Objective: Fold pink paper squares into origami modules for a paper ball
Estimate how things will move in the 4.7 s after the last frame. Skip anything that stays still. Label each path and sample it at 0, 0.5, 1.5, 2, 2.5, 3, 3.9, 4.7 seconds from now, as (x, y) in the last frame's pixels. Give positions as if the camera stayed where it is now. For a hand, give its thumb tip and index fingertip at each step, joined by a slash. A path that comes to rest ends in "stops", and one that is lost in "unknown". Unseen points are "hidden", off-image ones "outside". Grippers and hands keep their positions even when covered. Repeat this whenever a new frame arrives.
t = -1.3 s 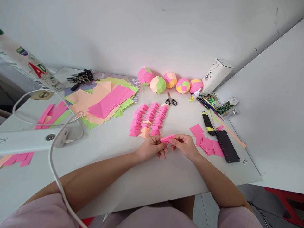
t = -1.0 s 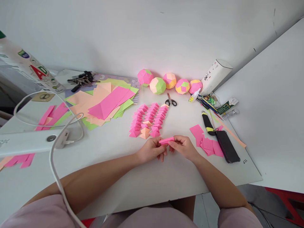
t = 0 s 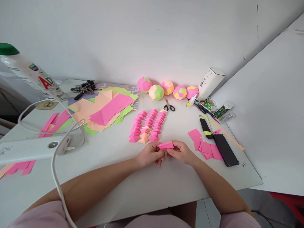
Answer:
small pink origami paper: (166, 146) (172, 141) (169, 143) (170, 149) (171, 152) (167, 150) (166, 149) (166, 148)
left hand: (167, 152)/(165, 154) (166, 146)/(162, 150) (168, 147)/(165, 145) (167, 148)/(164, 150) (167, 149)/(165, 150) (167, 151)/(172, 144) (166, 149)/(170, 142) (166, 151)/(169, 142)
right hand: (167, 150)/(164, 150) (172, 144)/(170, 145) (170, 147)/(170, 146) (168, 146)/(173, 148) (168, 148)/(172, 151) (167, 150)/(173, 153) (168, 148)/(173, 153) (168, 148)/(167, 151)

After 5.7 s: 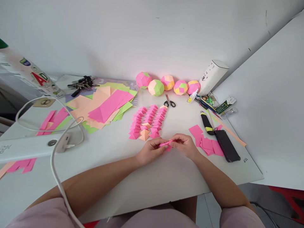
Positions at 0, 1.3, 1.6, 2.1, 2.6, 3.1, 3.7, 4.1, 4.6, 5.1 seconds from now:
small pink origami paper: (167, 146) (167, 145) (167, 145) (169, 147) (169, 148) (170, 149) stops
left hand: (168, 145)/(171, 145) (169, 146)/(169, 147) (169, 146)/(169, 142) (167, 143)/(167, 142) (168, 143)/(168, 144) (167, 142)/(164, 146) (168, 144)/(167, 145) (168, 143)/(164, 148) (167, 144)/(166, 144) (165, 143)/(161, 146)

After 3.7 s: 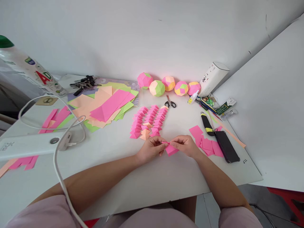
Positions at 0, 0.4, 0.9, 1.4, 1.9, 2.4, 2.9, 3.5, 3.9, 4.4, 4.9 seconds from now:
small pink origami paper: (171, 149) (171, 150) (172, 149) (171, 150) (169, 151) (170, 147) (167, 146) stops
left hand: (169, 143)/(167, 145) (168, 143)/(164, 147) (168, 144)/(166, 144) (166, 143)/(161, 146) (168, 146)/(165, 149) (165, 141)/(162, 144) (164, 140)/(162, 137) (167, 144)/(166, 141) (167, 146)/(168, 136) (168, 146)/(170, 140) (168, 147)/(172, 146)
right hand: (171, 143)/(170, 145) (171, 144)/(171, 146) (171, 143)/(171, 146) (171, 144)/(173, 146) (169, 148)/(169, 149) (176, 141)/(177, 142) (170, 144)/(171, 143) (168, 147)/(166, 137) (169, 146)/(169, 142) (170, 144)/(172, 145) (170, 145)/(173, 140)

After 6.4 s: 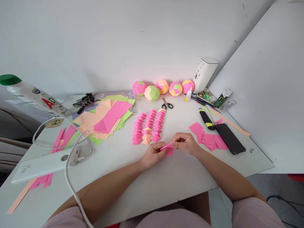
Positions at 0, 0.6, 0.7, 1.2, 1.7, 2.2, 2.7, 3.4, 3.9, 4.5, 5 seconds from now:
small pink origami paper: (168, 149) (169, 150) (170, 150) (170, 151) (170, 150) (169, 151) (169, 152) (169, 152) (170, 147) (171, 143) (170, 148)
left hand: (170, 149)/(168, 154) (170, 147)/(169, 151) (170, 147)/(170, 150) (169, 145)/(172, 149) (167, 145)/(169, 148) (168, 147)/(165, 150) (168, 148)/(166, 151) (169, 146)/(166, 149) (165, 142)/(164, 144) (165, 143)/(167, 140) (169, 147)/(168, 138)
right hand: (172, 145)/(174, 145) (171, 144)/(170, 142) (170, 145)/(169, 145) (170, 146)/(169, 146) (171, 145)/(169, 146) (173, 147)/(174, 148) (173, 149)/(173, 150) (170, 148)/(172, 150) (173, 144)/(174, 145) (172, 141)/(170, 137) (171, 143)/(167, 140)

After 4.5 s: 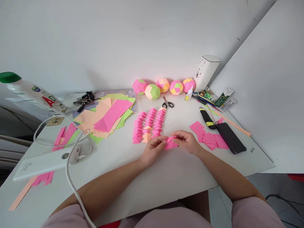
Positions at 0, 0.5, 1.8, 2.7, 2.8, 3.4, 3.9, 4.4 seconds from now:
left hand: (166, 142)/(167, 139) (170, 146)/(169, 137) (169, 143)/(167, 146) (168, 145)/(169, 139) (168, 146)/(169, 138) (170, 144)/(171, 140) (169, 145)/(173, 146) (170, 146)/(173, 147)
right hand: (173, 140)/(170, 136) (172, 142)/(167, 139) (171, 143)/(173, 143) (170, 145)/(174, 146) (170, 145)/(174, 146) (171, 143)/(175, 142) (171, 142)/(171, 139) (172, 142)/(173, 142)

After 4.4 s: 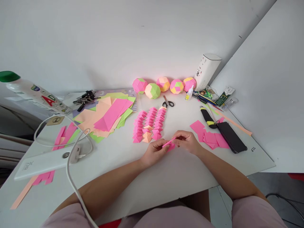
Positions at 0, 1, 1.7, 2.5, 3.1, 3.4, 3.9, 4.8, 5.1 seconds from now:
left hand: (170, 145)/(173, 146) (171, 146)/(172, 149) (171, 146)/(172, 149) (169, 143)/(170, 145) (169, 144)/(171, 146) (169, 143)/(171, 148) (169, 144)/(167, 147) (167, 142)/(164, 146) (167, 142)/(164, 146)
right hand: (173, 142)/(174, 141) (173, 140)/(174, 141) (174, 140)/(174, 141) (172, 141)/(171, 142) (171, 143)/(168, 144) (171, 143)/(169, 144) (170, 145)/(169, 147) (177, 141)/(178, 142) (176, 138)/(177, 139)

